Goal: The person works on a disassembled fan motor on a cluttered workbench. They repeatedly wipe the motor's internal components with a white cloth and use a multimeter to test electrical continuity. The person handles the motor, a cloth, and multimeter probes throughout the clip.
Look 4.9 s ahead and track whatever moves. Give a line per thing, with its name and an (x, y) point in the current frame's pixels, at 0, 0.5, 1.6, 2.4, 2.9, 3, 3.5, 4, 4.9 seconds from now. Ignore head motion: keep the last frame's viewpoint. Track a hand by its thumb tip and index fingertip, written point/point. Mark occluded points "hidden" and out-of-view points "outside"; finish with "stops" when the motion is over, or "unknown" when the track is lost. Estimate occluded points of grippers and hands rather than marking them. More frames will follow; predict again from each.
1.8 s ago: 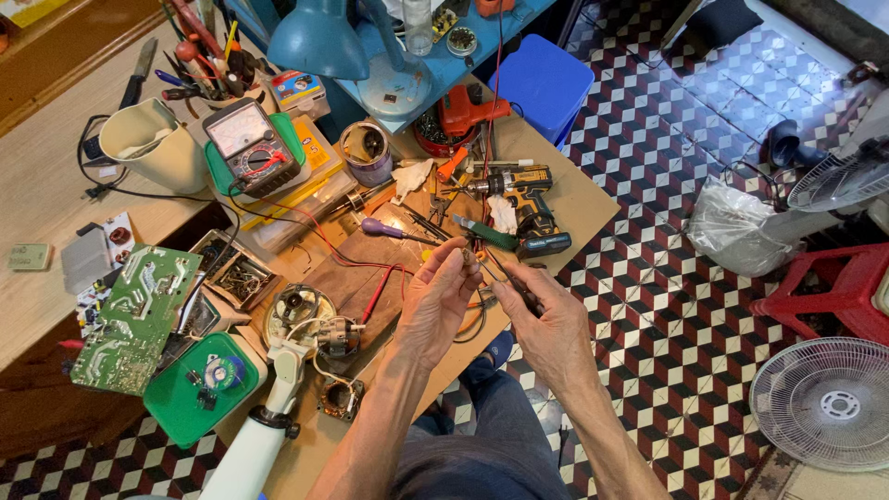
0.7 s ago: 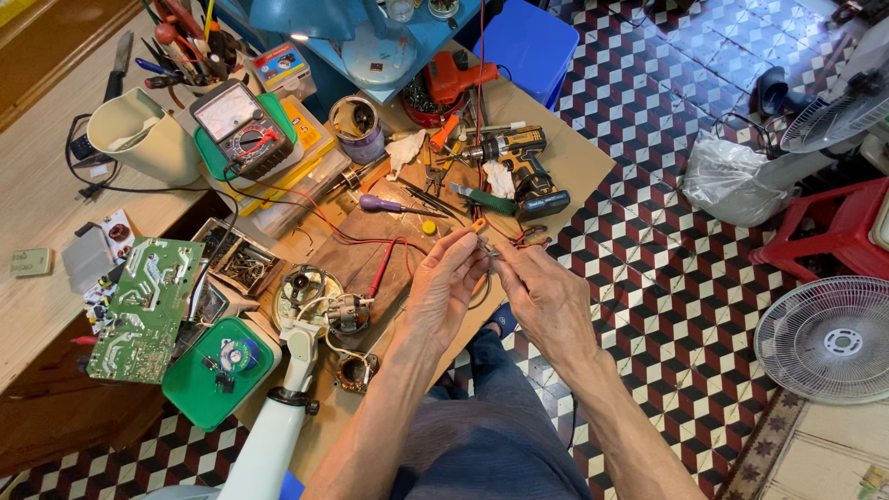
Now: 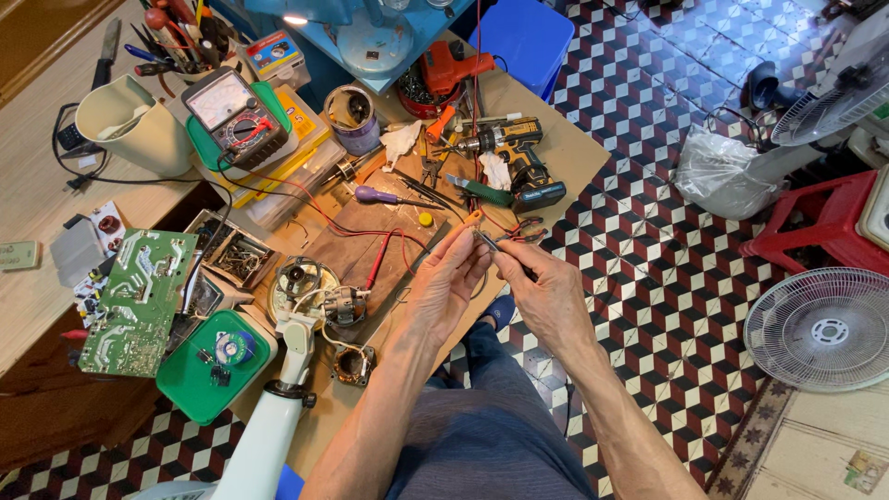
metal tweezers: (492, 244) (492, 245) (480, 280) (454, 268) (360, 276) (357, 282) (319, 307) (322, 298) (322, 299)
dark metal motor bracket: (300, 276) (300, 276) (300, 276) (300, 276) (300, 276) (300, 276) (300, 276) (314, 297) (312, 295)
left hand: (461, 237)/(471, 226) (462, 234)/(475, 220) (434, 227)/(456, 233) (407, 233)/(434, 236) (340, 287)/(348, 271) (338, 290)/(347, 278) (315, 310)/(330, 304) (315, 312)/(292, 298) (315, 304)/(307, 292)
right hand: (499, 256)/(496, 245) (497, 256)/(486, 252) (471, 250)/(457, 266) (443, 252)/(438, 272) (369, 283)/(375, 279) (367, 289)/(378, 287) (322, 311)/(328, 308) (321, 302)/(334, 304) (323, 300)/(336, 302)

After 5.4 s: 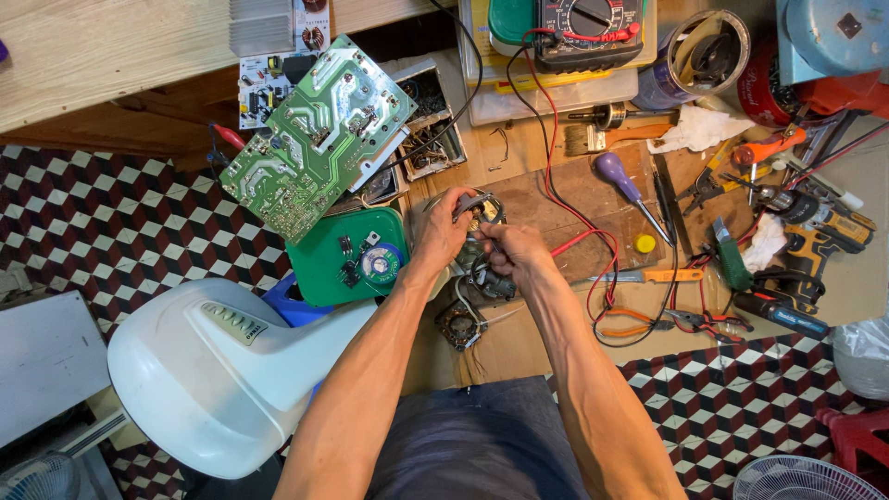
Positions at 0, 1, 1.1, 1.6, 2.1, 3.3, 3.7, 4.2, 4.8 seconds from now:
metal tweezers: (483, 226) (483, 219) (484, 220) (488, 225) (490, 222) (488, 221) (492, 224) (508, 222) (547, 231)
right hand: (486, 227)/(480, 236) (486, 226)/(490, 229) (489, 226)/(489, 230) (490, 240)/(491, 246) (496, 224)/(497, 244) (489, 222)/(491, 225) (496, 231)/(500, 233) (514, 228)/(514, 223) (544, 235)/(549, 239)

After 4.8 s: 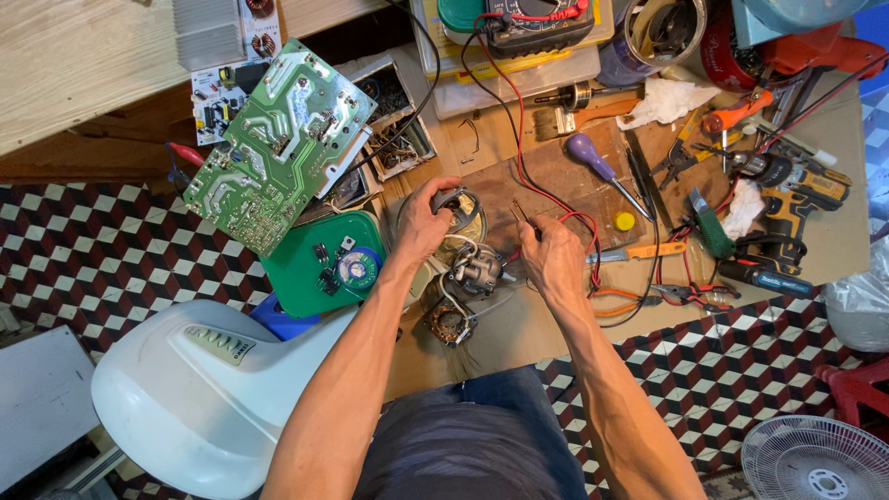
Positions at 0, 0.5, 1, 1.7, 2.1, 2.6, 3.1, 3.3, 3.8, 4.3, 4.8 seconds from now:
metal tweezers: (525, 219) (531, 222) (540, 241) (575, 269) (605, 200) (615, 206) stops
round motor housing with white plastic ring: (476, 269) (476, 269) (476, 269) (476, 269) (476, 269) (472, 279) (481, 290) (492, 269) (509, 257) stops
dark metal motor bracket: (456, 204) (470, 215) (463, 221) stops
left hand: (445, 211)/(455, 182) (470, 215)/(467, 201) (410, 172)/(436, 179) (456, 240)/(455, 210) (429, 337)/(457, 335) (509, 294)/(455, 304) (507, 291)/(474, 300) (499, 289)/(492, 287) (545, 328)/(533, 311) (494, 347)/(444, 325) (448, 343)/(450, 333)
right hand: (522, 223)/(529, 227) (539, 224)/(535, 233) (551, 251)/(538, 270) (591, 299)/(580, 300) (622, 223)/(620, 193) (648, 308)/(630, 264) (649, 311)/(632, 271) (630, 312)/(612, 275) (562, 285)/(550, 257) (584, 313)/(575, 287) (581, 325)/(574, 298)

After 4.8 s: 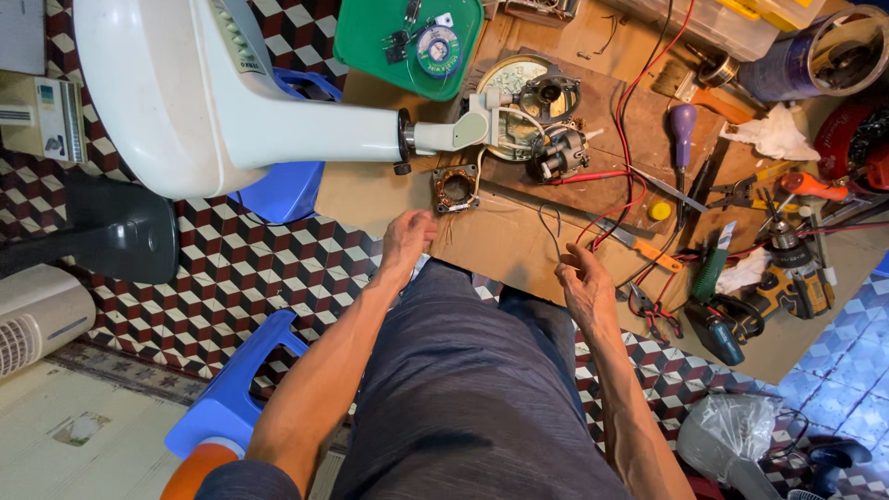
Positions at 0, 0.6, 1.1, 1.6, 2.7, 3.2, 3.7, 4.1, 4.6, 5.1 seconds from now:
round motor housing with white plastic ring: (561, 153) (561, 153) (561, 153) (561, 153) (572, 150) (566, 135) (484, 137) (490, 134) (495, 134) (484, 134)
left hand: (429, 213)/(434, 211) (447, 226)/(449, 226) (450, 230)/(450, 229) (445, 229)/(446, 237) (582, 175)/(579, 116) (568, 131)/(547, 97) (453, 115)/(472, 111) (456, 114)/(476, 112) (461, 113)/(483, 114) (451, 120)/(472, 120)
right hand: (563, 268)/(569, 248) (545, 266)/(549, 245) (516, 257)/(508, 254) (449, 242)/(444, 256) (604, 204)/(599, 198) (596, 184)/(590, 177) (560, 169)/(551, 161) (544, 166)/(535, 157) (541, 165)/(530, 162) (535, 164)/(526, 161)

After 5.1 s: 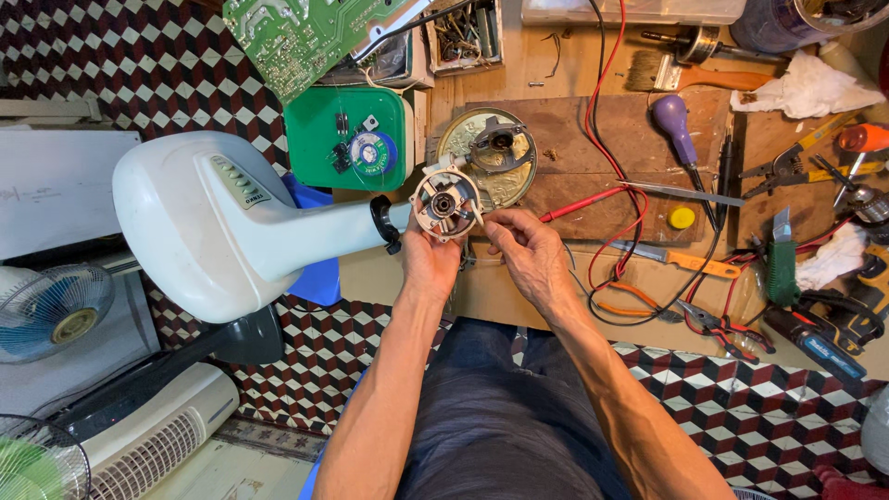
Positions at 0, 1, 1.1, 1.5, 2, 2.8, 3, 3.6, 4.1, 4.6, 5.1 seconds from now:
round motor housing with white plastic ring: (446, 204) (446, 202) (446, 202) (454, 200) (466, 194) (470, 179) (470, 164) (491, 188) stops
crumpled white cloth: (808, 87) (808, 87) (808, 87) (808, 87) (808, 87) (808, 87) (808, 87) (820, 78) (779, 238) (739, 268) (727, 260)
left hand: (414, 201)/(437, 191) (414, 199)/(437, 190) (415, 200)/(437, 191) (416, 193)/(440, 183) (423, 182)/(441, 181) (457, 193)/(447, 183) (455, 189)/(446, 182) (496, 302)/(484, 287) (754, 271)/(741, 220) (753, 292)/(748, 272) (752, 306)/(745, 283)
right hand: (489, 228)/(486, 222) (490, 227)/(486, 221) (490, 228)/(486, 222) (496, 226)/(493, 218) (500, 221)/(493, 218) (582, 264)/(582, 247) (658, 286)/(655, 271) (830, 103)/(840, 96) (856, 272)/(818, 257) (858, 302)/(795, 275) (780, 235)/(758, 220)

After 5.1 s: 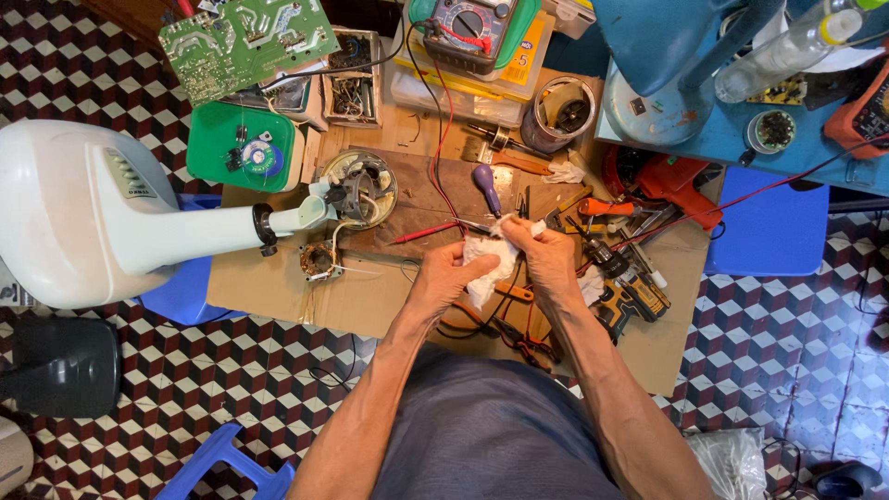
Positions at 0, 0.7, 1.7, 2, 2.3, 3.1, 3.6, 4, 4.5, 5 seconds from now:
crumpled white cloth: (497, 256) (526, 221) (503, 248) (519, 217) (532, 194) (563, 137) (567, 109) (560, 115) stops
small scrap of white cloth: hidden (451, 228) (500, 231) (502, 243) (484, 248) (447, 281) (418, 267) (415, 240) (460, 214) (447, 248)
left hand: (493, 259)/(496, 255) (447, 229)/(451, 223) (482, 243)/(498, 235) (489, 254)/(496, 248) (471, 251)/(475, 243) (436, 281)/(443, 281) (404, 268)/(414, 268) (402, 241)/(410, 240) (442, 217)/(451, 217) (428, 252)/(436, 249)
right hand: (512, 228)/(506, 224) (518, 231)/(515, 216) (513, 265)/(500, 238) (506, 266)/(500, 250) (522, 246)/(506, 242) (547, 181)/(557, 159) (544, 140)/(560, 117) (541, 151)/(549, 116) (513, 220)/(516, 203) (542, 152)/(568, 123)

